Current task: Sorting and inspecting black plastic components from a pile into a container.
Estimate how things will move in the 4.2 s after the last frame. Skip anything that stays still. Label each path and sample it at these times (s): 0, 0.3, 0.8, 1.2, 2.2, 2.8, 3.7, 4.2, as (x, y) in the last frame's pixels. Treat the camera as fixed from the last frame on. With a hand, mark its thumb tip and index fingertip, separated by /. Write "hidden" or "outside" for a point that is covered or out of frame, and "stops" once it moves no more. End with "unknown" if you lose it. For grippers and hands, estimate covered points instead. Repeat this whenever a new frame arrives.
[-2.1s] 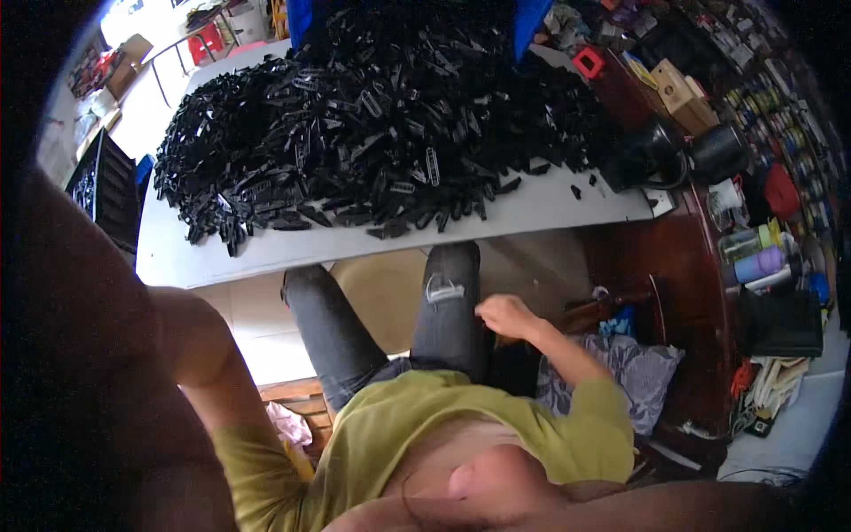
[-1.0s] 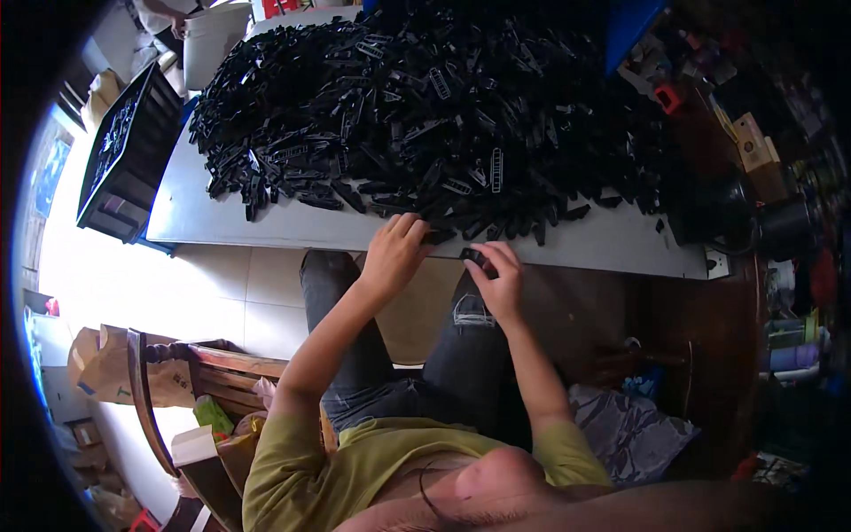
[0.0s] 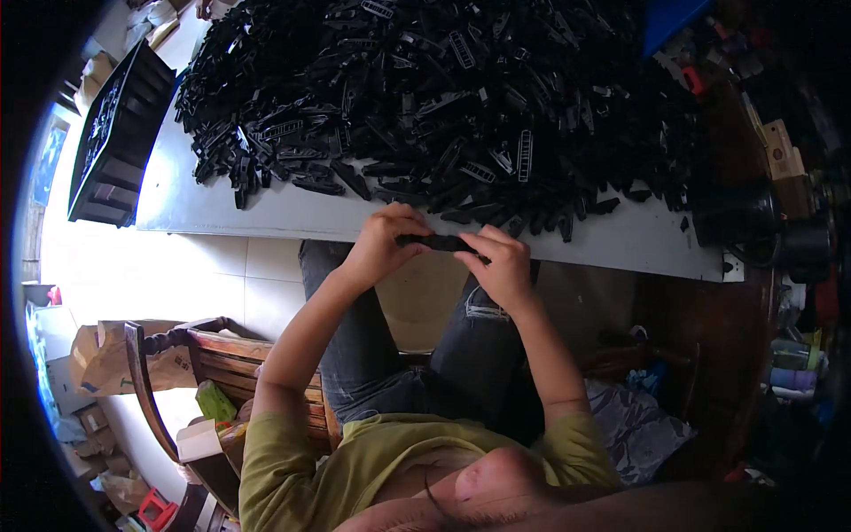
round beige basin: (423, 303) (423, 303) (423, 303) (423, 303) (423, 303) (423, 303) (377, 315) hidden
long black plastic part: (428, 241) (432, 244) (451, 287) (469, 286) (535, 277) hidden hidden hidden
small black plastic clip: (468, 247) (451, 248) (467, 296) (491, 295) (553, 281) hidden hidden hidden
handful of small black clips: hidden hidden hidden hidden (659, 212) (602, 211) (601, 202) (600, 225)
left hand: (423, 252)/(429, 232) (420, 258)/(430, 238) (454, 285)/(470, 271) (469, 283)/(483, 272) (525, 300)/(543, 290) (551, 263)/(571, 240) (412, 347)/(413, 334) (468, 364)/(468, 343)
right hand: (454, 254)/(458, 234) (456, 261)/(460, 239) (609, 226)/(615, 205) (662, 203)/(681, 194) (649, 208)/(672, 203) (585, 211)/(614, 201) (590, 217)/(612, 192) (580, 240)/(601, 212)

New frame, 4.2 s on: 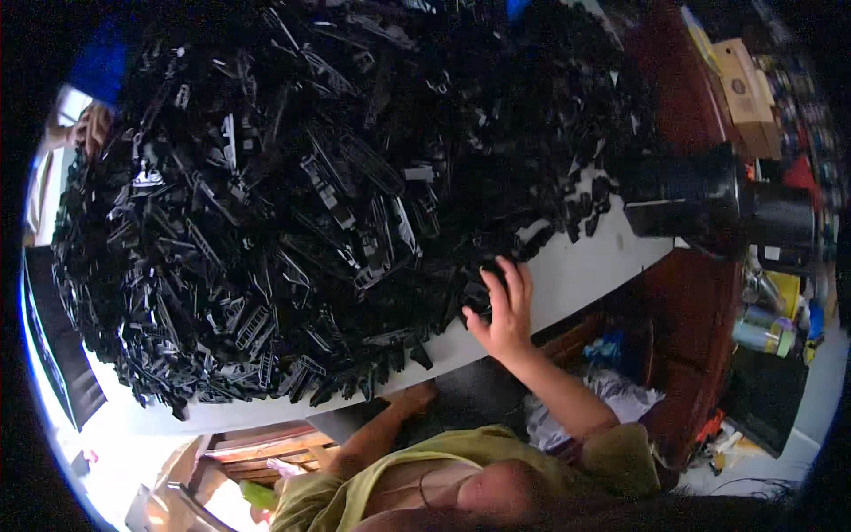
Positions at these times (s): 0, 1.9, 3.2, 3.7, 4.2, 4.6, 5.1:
blue plastic crate: (286, 7) (286, 7) (286, 7) outside outside outside outside
left hand: (423, 383)/(418, 360) (349, 398)/(356, 391) (186, 303)/(183, 276) (99, 84)/(84, 91) (98, 84)/(90, 77) (111, 74)/(101, 66) (117, 155)/(95, 109)
right hand: (466, 307)/(482, 272) (469, 282)/(485, 245) (522, 239)/(522, 214) outside outside outside (650, 53)/(666, 15)

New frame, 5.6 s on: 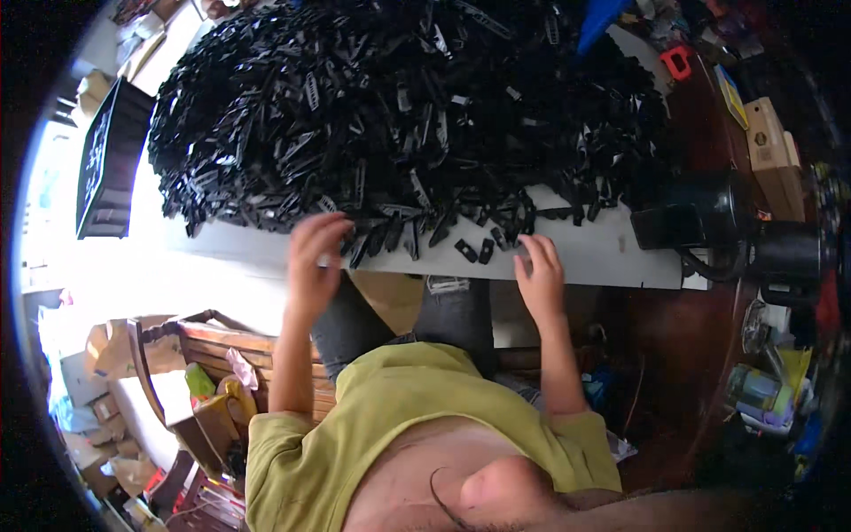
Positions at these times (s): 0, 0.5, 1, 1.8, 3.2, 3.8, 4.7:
long black plastic part: hidden hidden (402, 229) (420, 261) hidden hidden hidden
small black plastic clip: hidden (526, 224) (496, 246) (453, 263) hidden hidden hidden
long black plastic part: hidden hidden hidden (446, 231) (449, 233) (442, 251) (410, 273)
small black plastic clip: hidden hidden hidden hidden (500, 228) (488, 264) hidden
left hand: (329, 244)/(347, 221) (419, 267)/(420, 240) (408, 251)/(403, 235) (425, 271)/(425, 250) (444, 249)/(442, 234) (437, 267)/(439, 246) (419, 273)/(422, 257)
right hand: (520, 255)/(523, 237) (521, 222)/(534, 208) (496, 250)/(497, 237) (443, 266)/(446, 249) (489, 233)/(497, 213) (478, 262)/(488, 247) (458, 237)/(470, 217)

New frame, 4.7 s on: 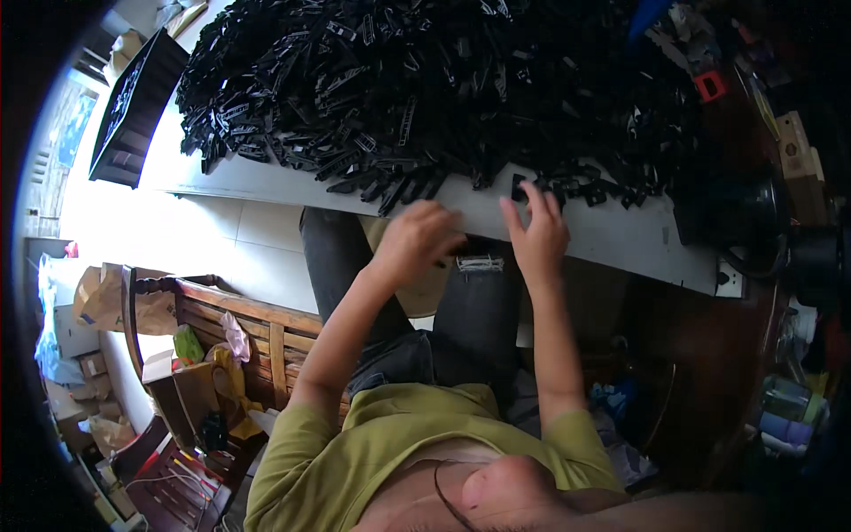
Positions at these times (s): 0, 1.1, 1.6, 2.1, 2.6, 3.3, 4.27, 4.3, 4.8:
long black plastic part: hidden (471, 222) (458, 245) hidden hidden hidden hidden hidden hidden
small black plastic clip: (520, 188) (508, 239) hidden hidden hidden hidden hidden hidden hidden
long black plastic part: hidden hidden (420, 187) (420, 182) (458, 213) (464, 230) stops
small black plastic clip: hidden (558, 208) (560, 207) (528, 216) (503, 228) (505, 243) (490, 236) (491, 235) (498, 235)
left hand: (456, 241)/(462, 222) (458, 226)/(468, 209) (456, 257)/(465, 237) (419, 211)/(434, 183) (440, 219)/(461, 201) (463, 240)/(467, 222) stops
right hand: (502, 207)/(517, 188) (493, 237)/(498, 219) (551, 214)/(558, 200) (528, 222)/(538, 202) (497, 232)/(508, 220) (495, 250)/(500, 231) (483, 240)/(490, 221) stops

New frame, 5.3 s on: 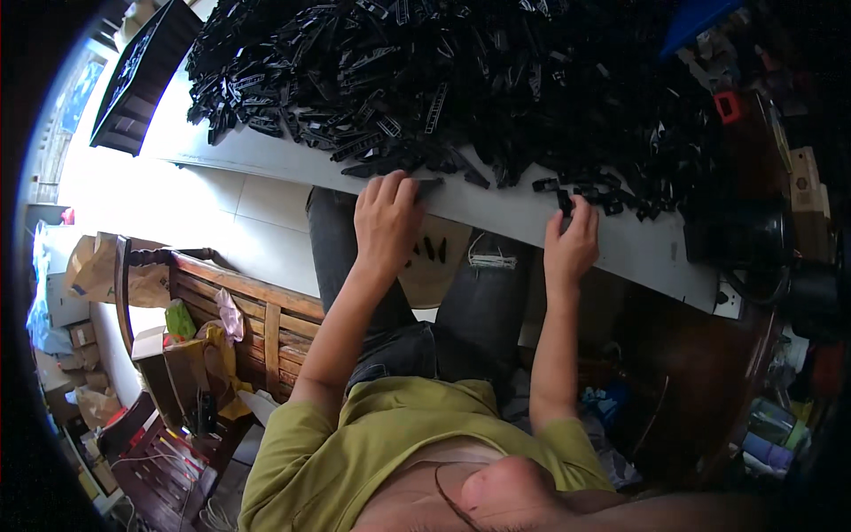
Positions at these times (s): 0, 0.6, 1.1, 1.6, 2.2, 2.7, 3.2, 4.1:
long black plastic part: (420, 188) (480, 216) (488, 221) hidden hidden hidden hidden hidden
small black plastic clip: (565, 202) (571, 213) (527, 235) hidden hidden hidden hidden hidden
long black plastic part: hidden hidden (440, 167) (441, 166) (474, 208) (475, 214) hidden hidden
small black plastic clip: (545, 185) (545, 185) (545, 185) (541, 180) (511, 217) (508, 225) hidden hidden
long black plastic part: hidden hidden hidden hidden (381, 186) (381, 186) (439, 197) (478, 215)
small black plastic clip: hidden hidden hidden hidden hidden hidden (580, 198) (532, 213)
left hand: (414, 200)/(414, 184) (463, 217)/(480, 198) (476, 225)/(484, 208) (438, 188)/(449, 159) (467, 218)/(476, 195) (468, 228)/(481, 205) (429, 210)/(431, 188) (471, 231)/(480, 209)
right hand: (558, 209)/(573, 196) (572, 220)/(574, 199) (517, 237)/(522, 217) (545, 194)/(540, 172) (510, 224)/(521, 210) (492, 230)/(500, 210) (585, 209)/(590, 193) (531, 221)/(535, 195)

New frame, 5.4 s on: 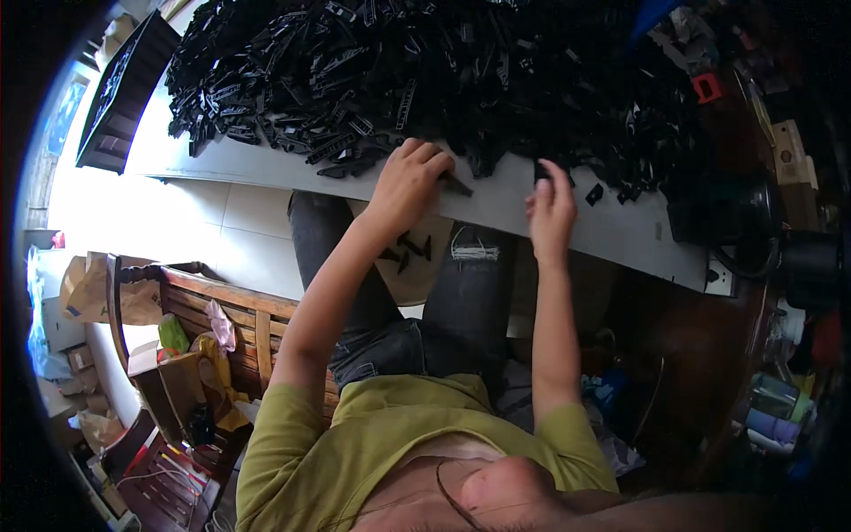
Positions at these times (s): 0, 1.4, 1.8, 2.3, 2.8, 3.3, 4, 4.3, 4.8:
long black plastic part: (346, 168) (383, 188) (455, 200) (454, 209) hidden hidden hidden hidden hidden
small black plastic clip: hidden (546, 197) (491, 205) (488, 217) hidden hidden hidden hidden hidden
long black plastic part: hidden (361, 156) (361, 156) (361, 156) (393, 177) (450, 198) (455, 203) (454, 205) hidden
small black plastic clip: (594, 194) (594, 194) (594, 194) (594, 194) (572, 194) (483, 202) (501, 218) (488, 214) hidden
long black plastic part: hidden (388, 148) (388, 148) (388, 148) (388, 148) (388, 148) (388, 148) (388, 148) (379, 167)
left hand: (440, 178)/(452, 159) (372, 195)/(371, 174) (452, 202)/(456, 188) (448, 216)/(457, 200) (382, 186)/(381, 167) (449, 208)/(459, 187) (448, 214)/(463, 177) (447, 213)/(467, 185) (376, 175)/(382, 151)
right hand: (536, 177)/(540, 157) (540, 197)/(541, 181) (480, 210)/(489, 192) (472, 224)/(479, 204) (569, 193)/(571, 179) (474, 205)/(472, 175) (485, 219)/(495, 202) (471, 215)/(485, 200) (553, 168)/(558, 158)

